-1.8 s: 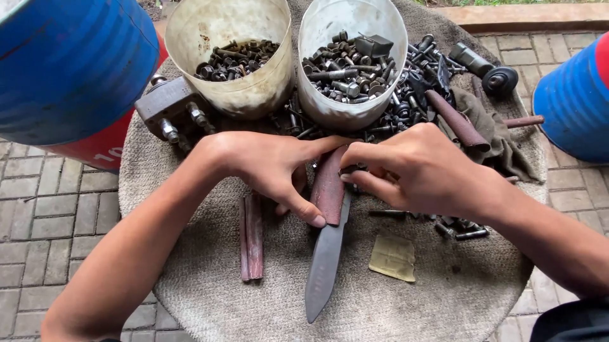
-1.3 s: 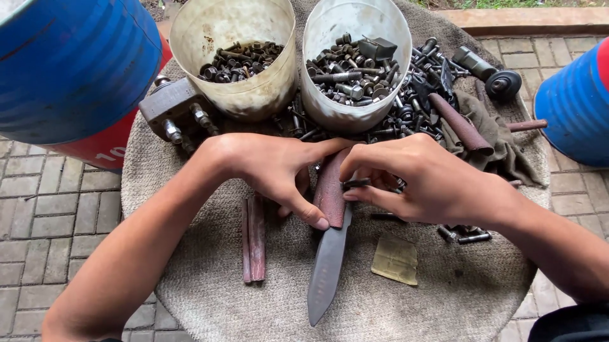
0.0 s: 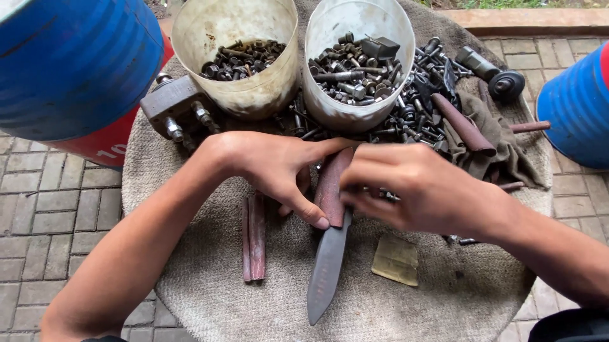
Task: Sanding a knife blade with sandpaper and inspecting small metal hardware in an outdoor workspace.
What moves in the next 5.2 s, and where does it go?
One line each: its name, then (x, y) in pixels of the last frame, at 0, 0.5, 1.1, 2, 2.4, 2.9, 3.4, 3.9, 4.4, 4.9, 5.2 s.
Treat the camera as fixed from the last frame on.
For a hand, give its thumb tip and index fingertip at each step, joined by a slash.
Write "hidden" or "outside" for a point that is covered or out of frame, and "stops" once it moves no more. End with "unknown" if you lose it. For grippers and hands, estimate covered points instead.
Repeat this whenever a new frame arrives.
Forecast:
steel hex-head bolt: (354, 190) (351, 184) (352, 190) hidden hidden hidden (355, 167) (359, 164) (357, 172) (352, 203) (352, 203)
left hand: (320, 227)/(361, 149) (320, 227)/(357, 153) (321, 228)/(356, 161) (320, 229)/(355, 152) (323, 229)/(358, 162) (323, 229)/(358, 154) (323, 228)/(357, 158) (333, 232)/(369, 158) (333, 232)/(361, 169) (335, 233)/(380, 143) (330, 234)/(380, 141)
right hand: (342, 200)/(348, 191) (345, 201)/(341, 192) (343, 203)/(346, 193) (345, 198)/(345, 189) (344, 186)/(348, 177) (348, 180)/(345, 168) (347, 175)/(346, 165) (349, 175)/(351, 163) (345, 180)/(350, 169) (339, 216)/(342, 205) (339, 211)/(349, 204)

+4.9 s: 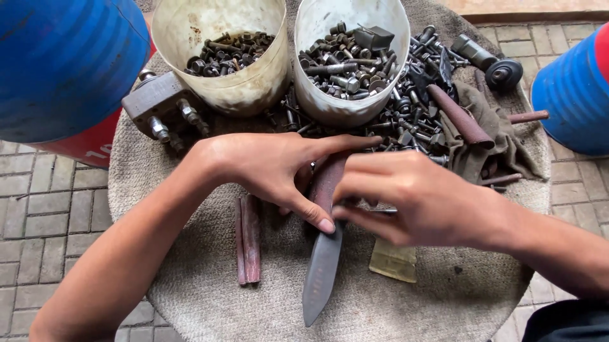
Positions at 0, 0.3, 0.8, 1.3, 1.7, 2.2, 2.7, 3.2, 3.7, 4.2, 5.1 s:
steel hex-head bolt: (348, 202) (348, 203) (344, 215) (355, 179) (354, 190) (349, 223) (353, 203) (350, 199) (349, 198) (343, 225) (348, 210)
left hand: (331, 234)/(376, 139) (326, 236)/(376, 136) (329, 239)/(377, 135) (338, 225)/(367, 160) (328, 211)/(369, 127) (326, 214)/(370, 127) stops
right hand: (335, 216)/(338, 205) (335, 211)/(345, 204) (336, 225)/(341, 216) (342, 187)/(346, 178) (345, 198)/(351, 191) (342, 232)/(340, 221) (341, 214)/(339, 210) (349, 210)/(339, 200) (345, 209)/(341, 198) (343, 233)/(333, 223) (346, 224)/(337, 216)

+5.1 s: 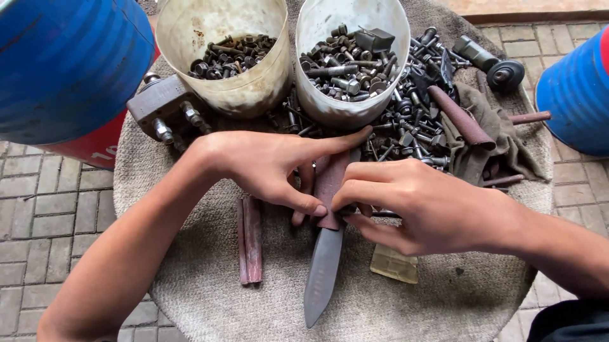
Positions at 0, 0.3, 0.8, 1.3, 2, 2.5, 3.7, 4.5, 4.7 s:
steel hex-head bolt: (347, 210) (345, 200) (344, 220) (347, 198) (343, 211) (341, 226) (343, 206) (339, 205) (344, 188)
left hand: (323, 214)/(369, 129) (324, 213)/(371, 131) (321, 215)/(368, 130) (324, 214)/(370, 132) (320, 212)/(368, 130) (323, 214)/(370, 130) (317, 220)/(369, 129) (314, 228)/(368, 128) (315, 229)/(368, 129)
right hand: (345, 224)/(336, 216) (339, 211)/(339, 196) (338, 231)/(333, 221) (338, 205)/(340, 198) (334, 216)/(336, 216) (337, 234)/(334, 225) (340, 216)/(334, 210) (332, 216)/(335, 208) (334, 193)/(335, 185)

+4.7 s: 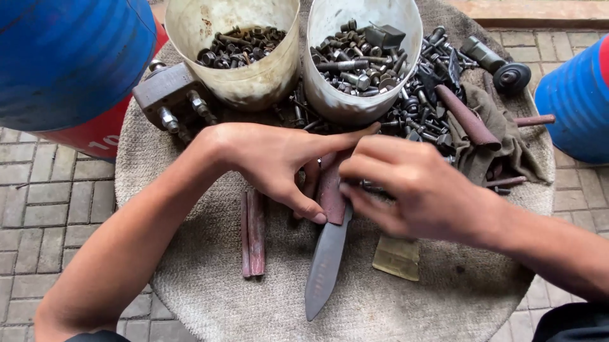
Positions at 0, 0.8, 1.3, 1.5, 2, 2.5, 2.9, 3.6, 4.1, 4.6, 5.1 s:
rolled reddish sandpaper: (331, 186) (331, 191) (330, 189) (332, 186) (330, 184) (330, 181) (330, 182) (341, 159) (343, 139) (349, 152) (341, 176)
steel hex-head bolt: (352, 182) (355, 187) (348, 199) (347, 209) (342, 206) (343, 217) (358, 189) (387, 155) (401, 141) (407, 138) (411, 136)
left hand: (320, 223)/(375, 125) (326, 253)/(382, 129) (324, 253)/(381, 120) (325, 250)/(380, 118) (323, 250)/(380, 118) (324, 250)/(379, 115) (328, 251)/(379, 115) (354, 189)/(367, 138) (354, 185)/(360, 106) (352, 170)/(388, 101) (352, 186)/(350, 171)
right hand: (342, 187)/(343, 179) (343, 194)/(342, 183) (343, 204)/(337, 195) (341, 220)/(334, 211) (335, 216)/(330, 205) (333, 228)/(330, 215) (350, 198)/(349, 184) (374, 167)/(374, 154) (413, 141)/(388, 153) (416, 135)/(394, 155) (421, 128)/(406, 156)

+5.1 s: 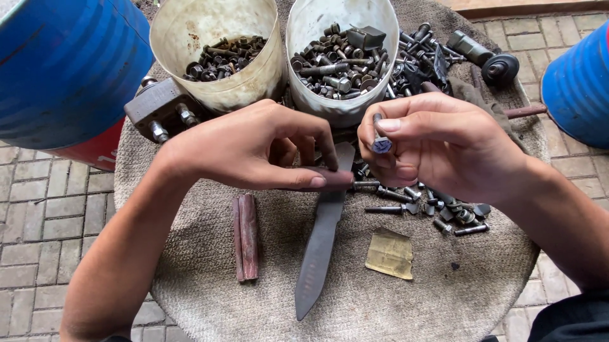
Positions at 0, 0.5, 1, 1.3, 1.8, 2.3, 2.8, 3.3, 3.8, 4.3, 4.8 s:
rolled reddish sandpaper: (319, 179) (314, 182) (308, 179) (309, 176) (327, 174) (311, 155) stops
steel hex-head bolt: (380, 136) (353, 169) (350, 179) (350, 172) (354, 156) (356, 154) stops
left hand: (328, 188)/(330, 173) (323, 186)/(285, 170) (321, 191)/(285, 171) (330, 194)/(312, 168) (358, 158)/(360, 142) (357, 159)/(359, 145) (355, 157)/(357, 143) (354, 155)/(357, 147) (357, 159)/(358, 149) (355, 159)/(355, 150) (353, 151)/(357, 146)
right hand: (387, 128)/(377, 156) (353, 160)/(357, 186) (342, 160)/(349, 193) (347, 153)/(350, 188) (360, 124)/(359, 156) (351, 172)/(355, 165) (351, 167)/(343, 153) (351, 171)/(336, 151) (358, 164)/(352, 152) (355, 166)/(358, 164) (370, 148)/(364, 145)

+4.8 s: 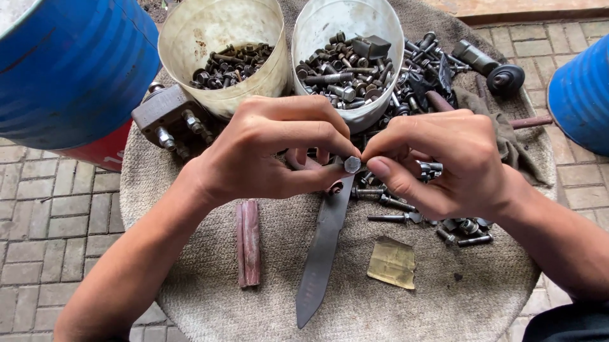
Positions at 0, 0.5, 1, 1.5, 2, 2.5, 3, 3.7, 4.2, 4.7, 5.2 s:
steel hex-head bolt: (352, 164) (354, 168) (359, 180) (361, 181) (360, 181) (360, 180) (356, 175) (361, 181) (365, 186) (358, 182) (350, 169)
left hand: (352, 165)/(355, 161) (353, 171)/(355, 161) (357, 175)/(355, 177) (357, 177)/(360, 176) (359, 178)/(359, 178) (357, 175)/(359, 175) (353, 171)/(356, 170) (362, 188)/(374, 185) (357, 182)/(363, 176) (354, 184)/(357, 175) (353, 180)/(352, 161)
right hand: (369, 162)/(364, 159) (369, 167)/(370, 157) (362, 172)/(369, 175) (364, 169)/(373, 175) (366, 168)/(370, 175) (355, 191)/(368, 176) (368, 170)/(373, 175) (352, 216)/(375, 187) (374, 171)/(378, 174) (372, 165)/(374, 173) (361, 174)/(363, 164)

